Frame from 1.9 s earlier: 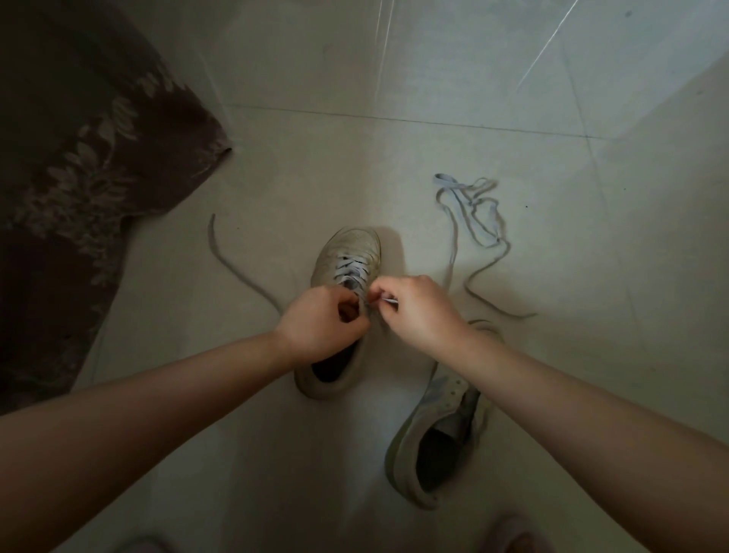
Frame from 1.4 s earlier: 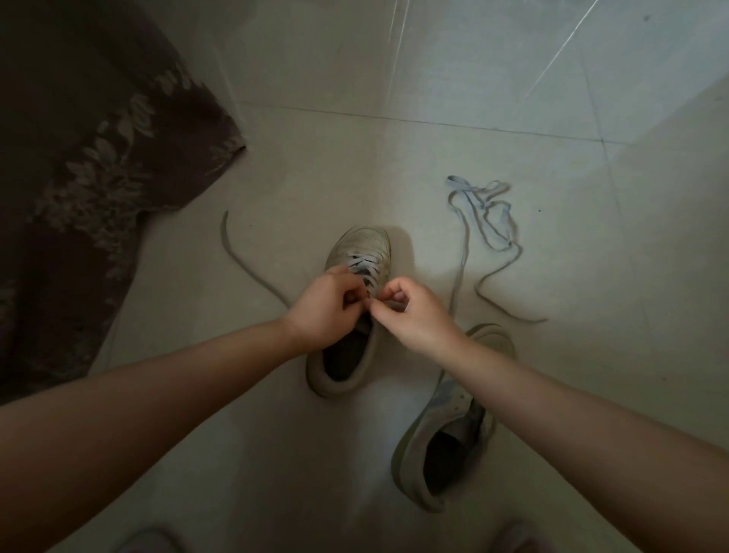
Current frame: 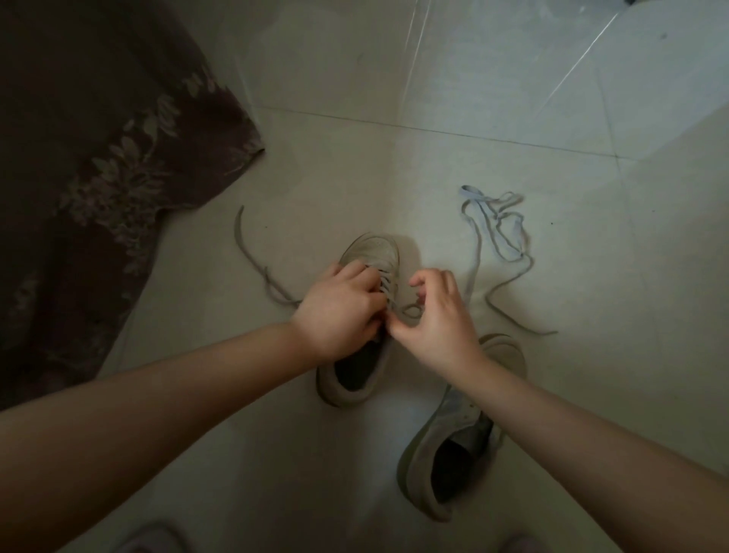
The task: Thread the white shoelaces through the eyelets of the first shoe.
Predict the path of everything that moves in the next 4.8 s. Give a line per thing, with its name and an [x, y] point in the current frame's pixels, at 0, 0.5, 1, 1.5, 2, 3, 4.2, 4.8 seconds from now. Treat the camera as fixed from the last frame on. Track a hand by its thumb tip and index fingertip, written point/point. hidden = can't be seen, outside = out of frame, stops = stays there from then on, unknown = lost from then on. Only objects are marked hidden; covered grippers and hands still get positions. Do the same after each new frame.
white shoelace: [382, 291] [379, 290] [370, 294] [368, 293] [383, 284] [384, 262] [393, 265] [378, 271]
left hand: [378, 322]/[368, 321] [368, 297]/[360, 298] [337, 271]/[329, 285] [350, 298]/[336, 323] [348, 282]/[345, 289] [394, 224]/[415, 235] [366, 272]/[375, 277] [347, 282]/[342, 278]
right hand: [385, 314]/[409, 283] [384, 316]/[402, 274] [387, 316]/[399, 285] [374, 332]/[373, 313] [427, 248]/[430, 276] [360, 300]/[364, 300] [421, 223]/[444, 217] [383, 303]/[380, 300]

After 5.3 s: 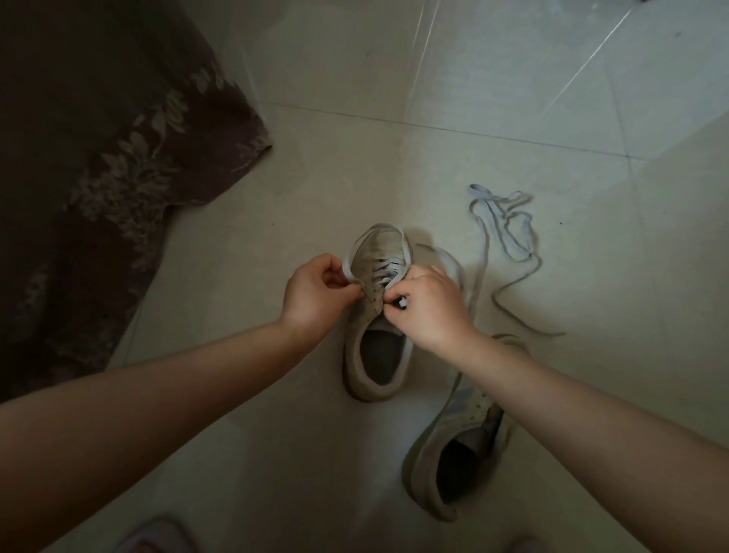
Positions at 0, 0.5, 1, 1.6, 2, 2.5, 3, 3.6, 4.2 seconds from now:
white shoelace: [383, 270] [382, 270] [383, 271] [399, 289] [413, 288] [422, 299] [425, 286] [430, 279] [420, 289]
left hand: [366, 290]/[351, 284] [370, 300]/[361, 292] [382, 297]/[373, 290] [374, 297]/[367, 292] [375, 299]/[370, 266] [375, 297]/[373, 271] [464, 332]/[445, 330] [431, 306]/[408, 300] [426, 318]/[398, 325]
right hand: [382, 303]/[380, 297] [378, 302]/[376, 295] [386, 299]/[382, 304] [445, 260]/[446, 269] [471, 269]/[465, 288] [494, 256]/[491, 277] [456, 255]/[458, 264] [429, 295]/[429, 298] [427, 308]/[434, 306]

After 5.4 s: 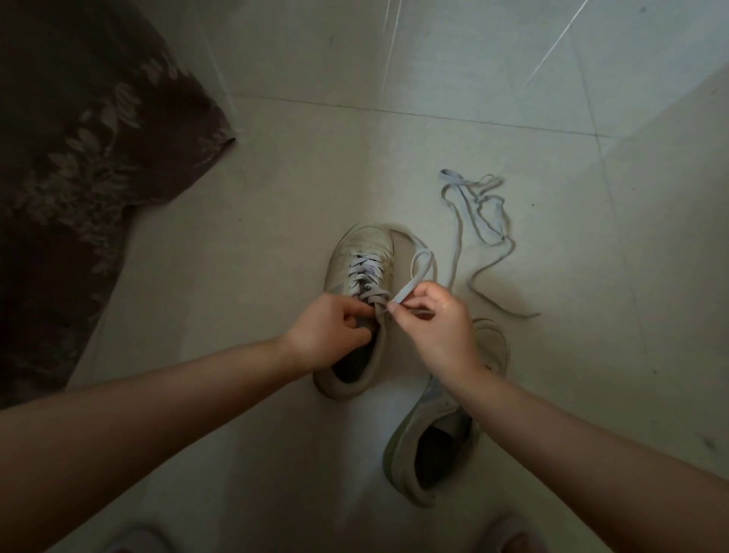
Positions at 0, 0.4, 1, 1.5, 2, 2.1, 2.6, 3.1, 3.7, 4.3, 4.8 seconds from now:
worn beige sneaker: [357, 309] [354, 311] [352, 302] [347, 290] [355, 295] [356, 297] [357, 297] [359, 296] [360, 293] [365, 294] [373, 307]
white shoelace: [387, 280] [380, 282] [378, 278] [369, 269] [373, 270] [371, 272] [380, 274] [367, 273] [374, 275] [383, 273] [389, 263]
left hand: [368, 327]/[381, 318] [366, 312]/[365, 316] [355, 282]/[352, 276] [346, 272]/[339, 273] [354, 279]/[352, 288] [328, 262]/[339, 270] [369, 304]/[363, 292] [316, 276]/[303, 278] [350, 303]/[336, 319] [347, 318]/[329, 332] [373, 309]/[354, 309]
right hand: [388, 305]/[400, 308] [367, 313]/[376, 317] [378, 300]/[384, 301] [378, 307]/[387, 305] [371, 306]/[385, 297] [377, 308]/[389, 304] [375, 309]/[391, 300] [377, 310]/[392, 304] [384, 298]/[394, 289] [427, 252]/[432, 248] [379, 236]/[379, 226]

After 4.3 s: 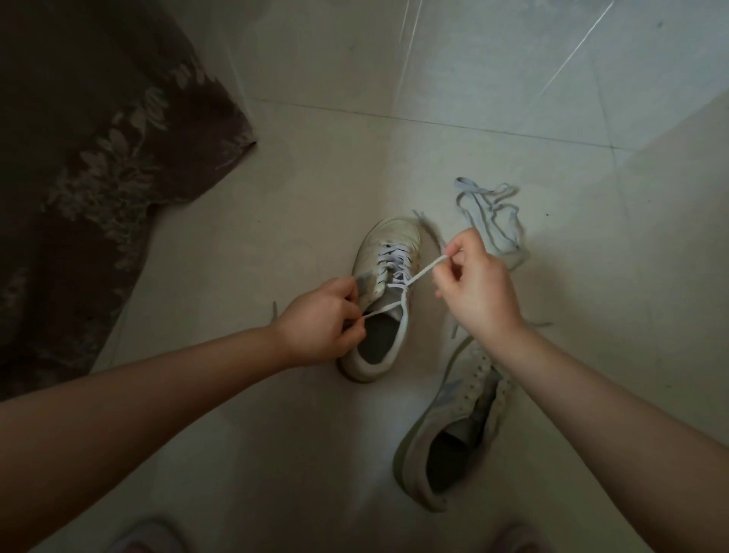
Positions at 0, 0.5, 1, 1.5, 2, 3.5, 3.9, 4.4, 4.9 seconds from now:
worn beige sneaker: [382, 298] [389, 310] [389, 310] [389, 310] [391, 310] [384, 299] stops
left hand: [363, 321]/[344, 334] [390, 312]/[370, 312] [344, 258]/[326, 264] [383, 264]/[398, 256] [382, 290]/[382, 290] [379, 280]/[376, 279] [375, 278]/[368, 273] [370, 278]/[369, 274] [387, 302]/[393, 289]
right hand: [444, 258]/[449, 255] [399, 241]/[399, 231] [428, 197]/[426, 203] [418, 250]/[418, 244] [402, 316]/[400, 315] [394, 286]/[418, 277] [402, 302]/[433, 289] [441, 334]/[456, 337] [433, 342]/[443, 342]

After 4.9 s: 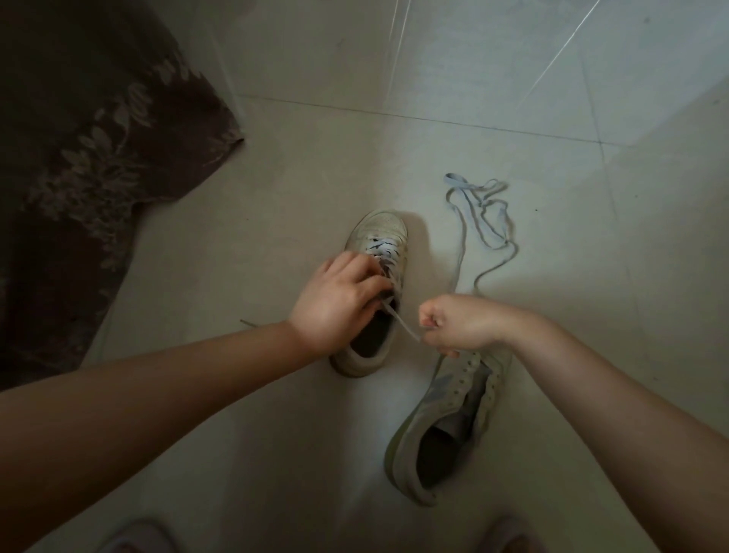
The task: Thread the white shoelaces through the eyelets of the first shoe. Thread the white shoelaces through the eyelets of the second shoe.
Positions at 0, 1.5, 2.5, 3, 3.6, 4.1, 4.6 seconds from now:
worn beige sneaker: [370, 293] [370, 291] [372, 291] [372, 290] [356, 283] [333, 274] [333, 274]
white shoelace: [388, 287] [387, 282] [380, 277] [385, 265] [365, 259] [343, 260] [343, 260]
worn beige sneaker: [447, 413] [447, 413] [447, 413] [447, 413] [447, 413] [447, 410] [420, 347]
white shoelace: [480, 221] [480, 221] [480, 221] [480, 221] [492, 224] [504, 222] [509, 217]
left hand: [375, 298]/[382, 285] [398, 256]/[413, 252] [350, 341]/[348, 336] [382, 343]/[382, 296] [359, 355]/[357, 331] [467, 407]/[496, 346] [434, 340]/[443, 292]
right hand: [423, 338]/[432, 337] [381, 297]/[393, 255] [391, 302]/[374, 259] [388, 324]/[375, 318] [506, 316]/[501, 315] [506, 278]/[505, 280] [475, 290]/[478, 289]

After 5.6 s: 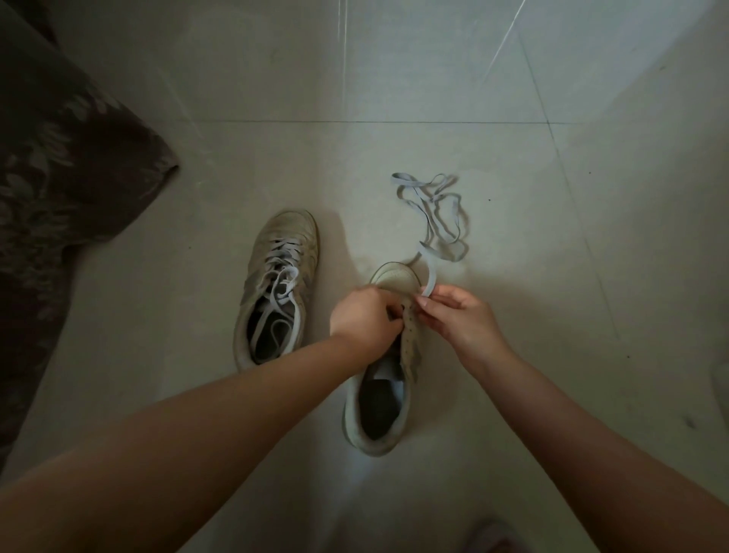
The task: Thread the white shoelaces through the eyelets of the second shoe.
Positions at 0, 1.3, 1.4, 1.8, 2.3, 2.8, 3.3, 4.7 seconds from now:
worn beige sneaker: [385, 357] [390, 357] [392, 356] [392, 365] [388, 365] [392, 368] [402, 365] [406, 367]
white shoelace: [433, 217] [430, 216] [430, 217] [432, 218] [423, 216] [432, 215] [432, 216] [412, 221]
left hand: [401, 316]/[403, 314] [404, 304]/[410, 301] [407, 306]/[411, 304] [386, 311]/[390, 317] [360, 280]/[374, 285] [384, 285]/[379, 266] [381, 287]/[377, 284] [361, 308]/[358, 309]
right hand: [417, 301]/[419, 291] [407, 306]/[415, 309] [410, 303]/[425, 304] [403, 307]/[422, 291] [379, 322]/[372, 321] [422, 349]/[411, 346] [400, 334]/[393, 331] [379, 322]/[380, 313]

